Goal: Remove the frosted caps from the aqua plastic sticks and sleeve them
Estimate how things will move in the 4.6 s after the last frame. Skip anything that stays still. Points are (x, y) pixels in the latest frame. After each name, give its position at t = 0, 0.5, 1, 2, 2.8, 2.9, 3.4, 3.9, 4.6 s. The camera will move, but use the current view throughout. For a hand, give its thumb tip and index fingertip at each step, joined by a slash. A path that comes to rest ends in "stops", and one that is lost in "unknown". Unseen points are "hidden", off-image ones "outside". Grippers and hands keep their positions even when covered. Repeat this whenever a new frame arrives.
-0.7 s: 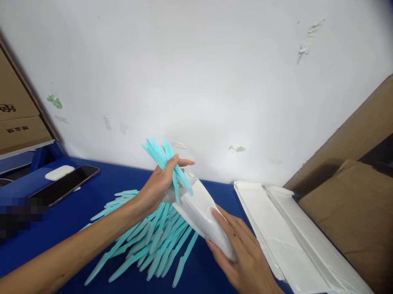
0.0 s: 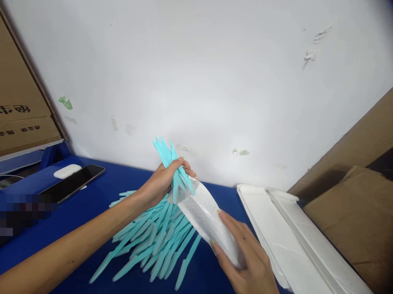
bunch of aqua plastic sticks: (174, 167) (173, 167) (174, 171) (183, 182) (216, 192) hidden hidden hidden hidden
white bubble mailer: (208, 219) (206, 220) (202, 229) (219, 230) (235, 225) (235, 226) (235, 249) (224, 247) (229, 255)
left hand: (188, 159)/(189, 168) (187, 158)/(186, 170) (188, 159)/(188, 176) (217, 185)/(210, 198) (235, 226)/(226, 217) (234, 215)/(227, 221) (239, 227)/(242, 232) unknown
right hand: (221, 242)/(222, 215) (220, 244)/(220, 217) (220, 246)/(215, 221) (236, 241)/(235, 235) (244, 244)/(256, 243) (243, 247)/(265, 233) (258, 229)/(251, 212) (252, 215)/(246, 205) (267, 224)/(257, 214)

